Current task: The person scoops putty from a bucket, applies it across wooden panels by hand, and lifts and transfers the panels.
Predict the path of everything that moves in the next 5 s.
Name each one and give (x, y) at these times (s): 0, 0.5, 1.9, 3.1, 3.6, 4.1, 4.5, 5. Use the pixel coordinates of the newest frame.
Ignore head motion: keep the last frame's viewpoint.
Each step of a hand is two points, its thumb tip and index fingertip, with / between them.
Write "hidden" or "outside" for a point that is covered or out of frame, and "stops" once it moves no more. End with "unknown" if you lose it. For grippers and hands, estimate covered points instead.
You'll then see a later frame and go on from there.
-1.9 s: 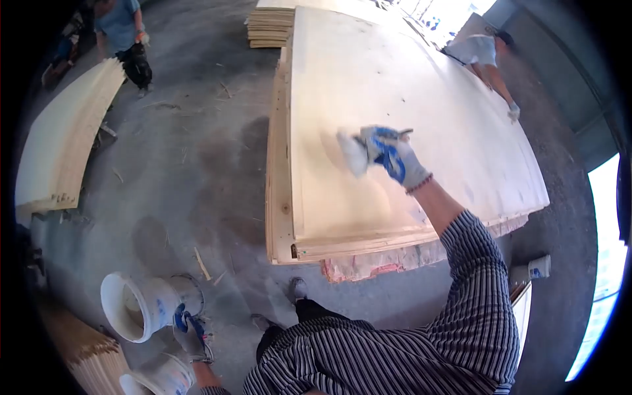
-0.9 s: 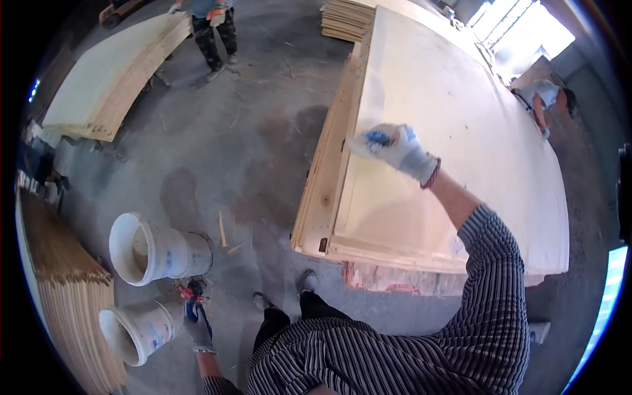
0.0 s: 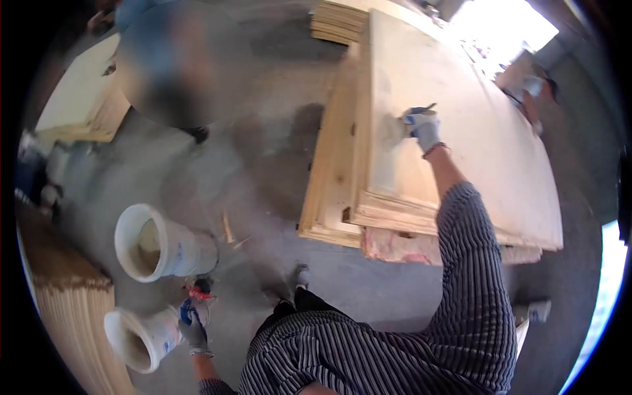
putty knife with putty: (405, 120) (381, 187) hidden hidden hidden hidden hidden hidden
large plywood panel: (454, 123) (454, 123) (454, 123) (454, 123) (472, 155) (485, 163) (486, 170) (496, 169)
left hand: (192, 309)/(189, 301) (202, 310)/(197, 303) (206, 176)/(227, 136) (366, 157)/(387, 160) (371, 166)/(380, 171) (389, 198)/(402, 201) (404, 172)/(414, 174) (370, 106)/(375, 95)
right hand: (407, 115)/(406, 115) (378, 173)/(373, 169) (350, 256)/(350, 259) (393, 229)/(396, 231) (395, 222)/(401, 232) (378, 210)/(387, 211) (410, 219)/(410, 219) (412, 221)/(410, 220)

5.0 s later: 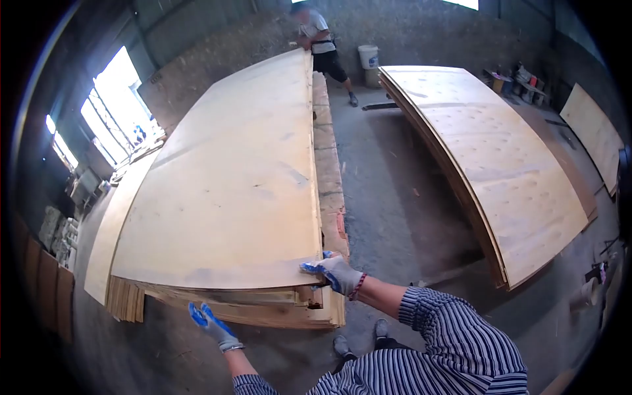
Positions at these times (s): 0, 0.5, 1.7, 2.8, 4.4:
large plywood panel: (237, 163) (224, 182) (529, 201) (568, 175) (560, 234)
left hand: (202, 307)/(191, 301) (181, 306)/(187, 294) (315, 337)/(318, 290) (563, 132)/(557, 119) (519, 249)/(520, 248)
right hand: (304, 264)/(304, 262) (324, 308)/(325, 301) (493, 271)/(490, 266) (488, 271)/(488, 277) outside

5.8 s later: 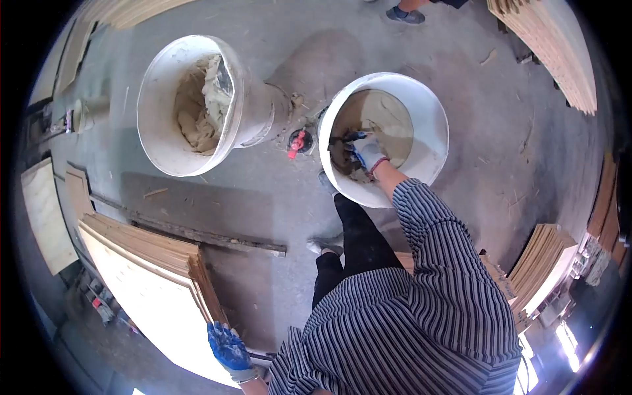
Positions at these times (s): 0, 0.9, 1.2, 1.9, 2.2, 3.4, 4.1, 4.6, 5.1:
putty knife with putty: (346, 141) (272, 261) (181, 306) (135, 294) (141, 275) (138, 288) (184, 320) (194, 330) (155, 311)
left hand: (216, 338)/(209, 324) (234, 352)/(231, 345) (228, 360)/(226, 356) (199, 331)/(198, 335) unknown
right hand: (351, 138)/(350, 136) (285, 270)/(280, 263) (178, 307)/(175, 304) (134, 294)/(133, 294) (138, 275)/(137, 273) (134, 288)/(133, 287) (183, 320)/(182, 319) (191, 330)/(191, 327) (152, 312)/(151, 310)

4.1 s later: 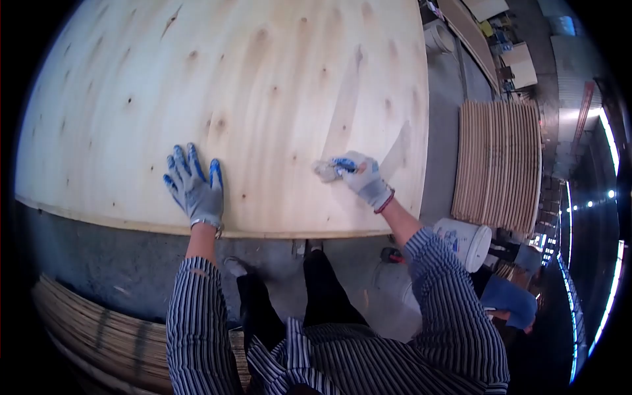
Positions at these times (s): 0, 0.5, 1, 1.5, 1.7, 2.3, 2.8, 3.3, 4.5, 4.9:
putty knife with putty: (336, 168) (293, 181) (266, 15) (214, 87) (206, 169) (225, 125) (241, 96) (195, 167) (198, 198) (120, 199)
left hand: (210, 163)/(189, 145) (107, 160)/(94, 148) stops
right hand: (341, 169)/(336, 161) (301, 176)/(291, 167) (268, 7)/(271, 5) (222, 85)/(214, 83) (213, 173)/(205, 165) (230, 119)/(234, 112) (241, 90)/(243, 83) (199, 173)/(189, 160) (202, 199)/(199, 188) (118, 199)/(121, 188)

